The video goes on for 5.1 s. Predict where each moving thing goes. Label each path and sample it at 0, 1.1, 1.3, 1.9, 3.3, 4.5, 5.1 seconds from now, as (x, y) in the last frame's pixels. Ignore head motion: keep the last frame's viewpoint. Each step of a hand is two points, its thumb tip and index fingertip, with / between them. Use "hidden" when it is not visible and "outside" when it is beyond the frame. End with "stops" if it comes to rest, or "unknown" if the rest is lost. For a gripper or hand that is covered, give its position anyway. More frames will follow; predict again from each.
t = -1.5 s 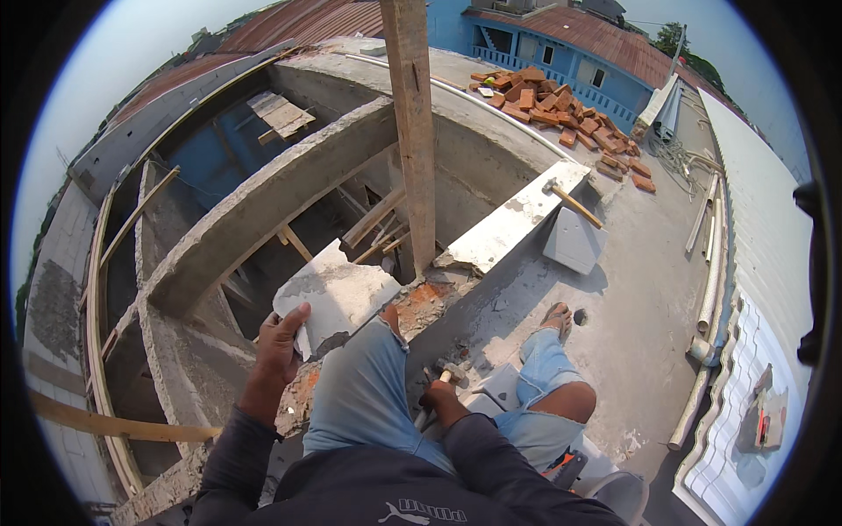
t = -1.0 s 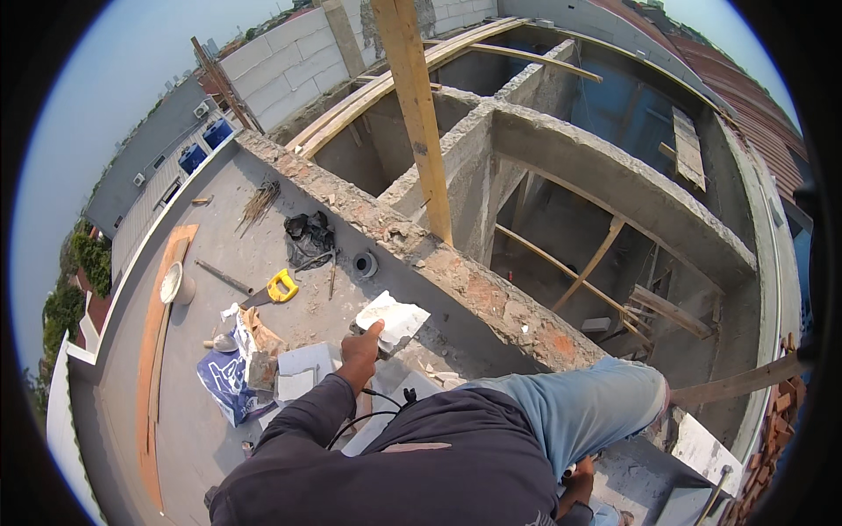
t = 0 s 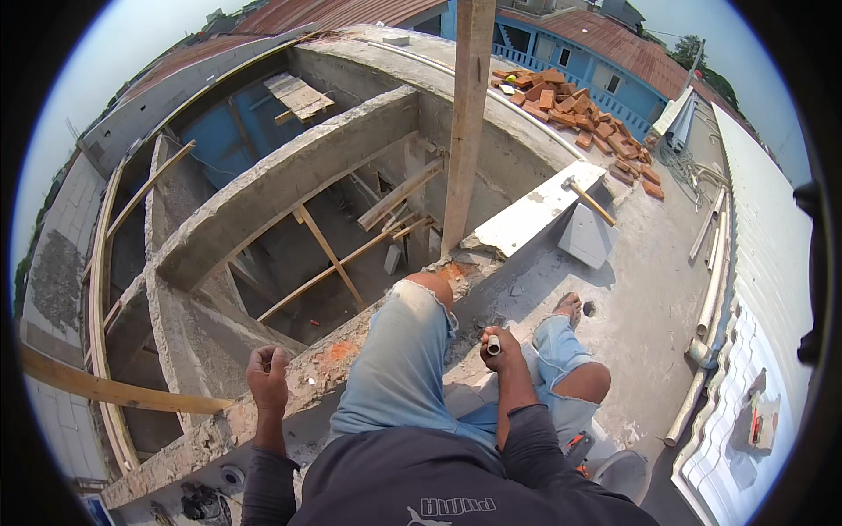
sledgehammer with white handle: (493, 345) (519, 311) (519, 311) (519, 311) hidden (511, 317) (508, 311)
wooden-handled hammer and chisel: (588, 200) (588, 200) (582, 199) (586, 257) (569, 453) stops
left hand: (277, 349)/(277, 351) (517, 247)/(496, 216) (517, 248)/(496, 216) (518, 243)/(498, 215) (460, 299)/(465, 283) (451, 295)/(439, 269) (500, 248)/(490, 221)
right hand: (489, 328)/(491, 331) (589, 227)/(598, 231) (588, 218)/(604, 217) (586, 286)/(595, 289) (547, 474)/(568, 474) (493, 311)/(494, 318) (503, 304)/(500, 309)

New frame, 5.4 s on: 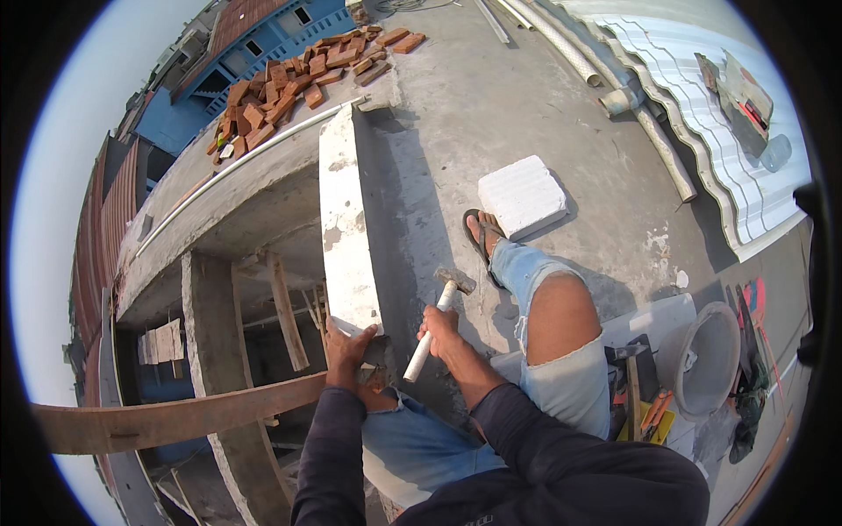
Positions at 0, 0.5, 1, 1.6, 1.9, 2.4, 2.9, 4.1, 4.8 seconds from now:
sledgehammer with white handle: (437, 316) (448, 309) (450, 292) (411, 301) (437, 292) (431, 317) (461, 347) (470, 310) (452, 274)
white-topped masonry chunk: hidden hidden hidden (353, 312) (353, 312) (379, 309) (314, 440) hidden hidden
left hand: (373, 331)/(330, 319) (371, 329)/(338, 322) (372, 331)/(336, 319) (385, 335)/(325, 311) (384, 337)/(327, 312) (397, 344)/(342, 309) (365, 490)/(295, 446) outside (357, 289)/(323, 281)
right hand: (425, 309)/(432, 309) (437, 302)/(445, 302) (433, 286)/(440, 287) (403, 292)/(410, 292) (420, 286)/(426, 286) (421, 309)/(420, 311) (439, 347)/(443, 346) (448, 321)/(448, 320) (433, 271)/(439, 275)

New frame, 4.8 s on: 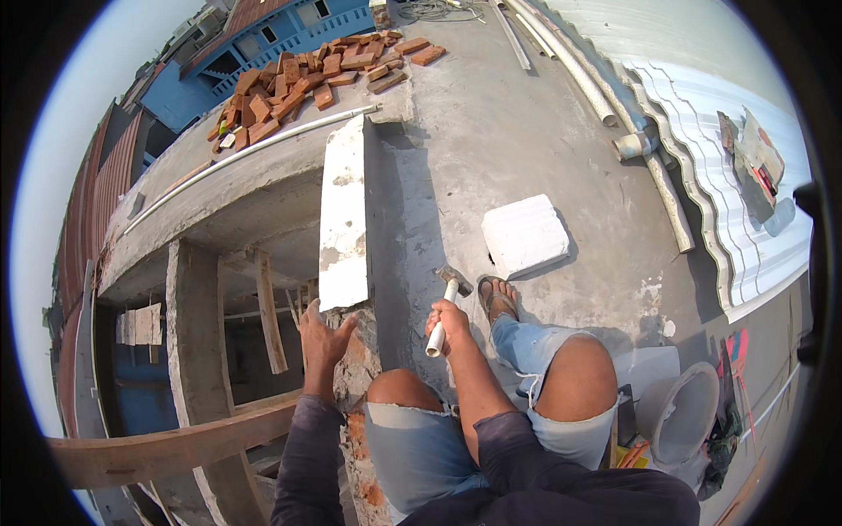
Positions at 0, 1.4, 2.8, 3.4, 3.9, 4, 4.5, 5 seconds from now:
sledgehammer with white handle: (446, 305) (413, 219) (415, 265) (413, 268) (414, 269) (416, 268) (421, 264) (427, 260)
white-topped masonry piece: hidden (345, 295) (359, 222) (410, 172) (410, 172) (410, 172) hidden hidden
white-topped masonry block: hidden (339, 221) (339, 221) (338, 223) (344, 212) (365, 232) (340, 286) (372, 272)
left hand: (352, 316)/(317, 302) (366, 251)/(308, 238) (356, 260)/(324, 239) (363, 244)/(323, 214) (366, 223)/(333, 218) (382, 251)/(342, 239) (345, 301)/(297, 286) (358, 278)/(355, 285)
right hand: (430, 304)/(435, 309) (402, 219)/(407, 221) (402, 273)/(408, 276) (403, 282)/(410, 286) (404, 285)/(412, 289) (408, 288)/(416, 291) (420, 282)/(428, 288) (366, 259)/(390, 258)

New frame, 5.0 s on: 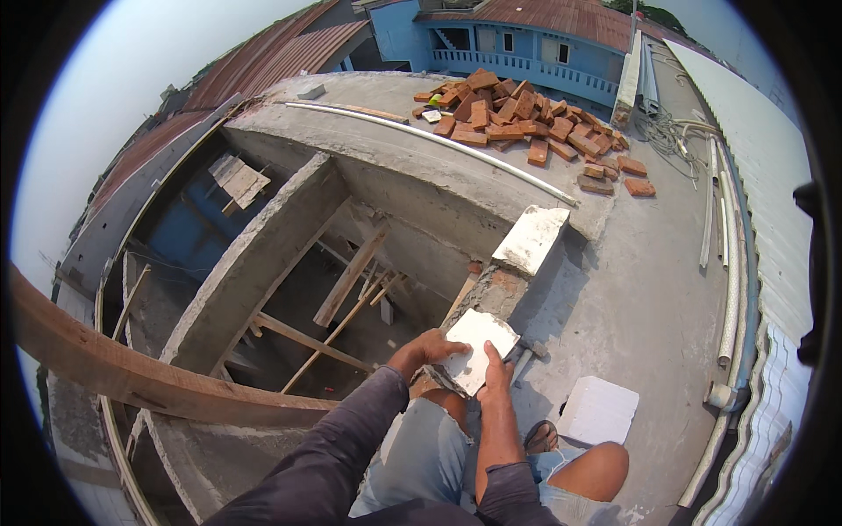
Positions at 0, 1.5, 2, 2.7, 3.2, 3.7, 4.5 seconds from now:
sledgehammer with white handle: (524, 362) (524, 362) (524, 362) (524, 362) (524, 362) (524, 362) (505, 379)
white-topped masonry block: (478, 348) outside outside outside hidden hidden hidden
left hand: (468, 351)/(457, 347) outside (302, 522)/(293, 519) (386, 515)/(353, 475) (380, 521)/(352, 478) (371, 523)/(342, 478) outside/(354, 480)
right hand: (486, 343)/(499, 350) (450, 401)/(459, 385) (490, 398)/(497, 387) (479, 401)/(485, 393) (476, 435)/(488, 417) (474, 417)/(485, 400) (454, 420)/(461, 419)

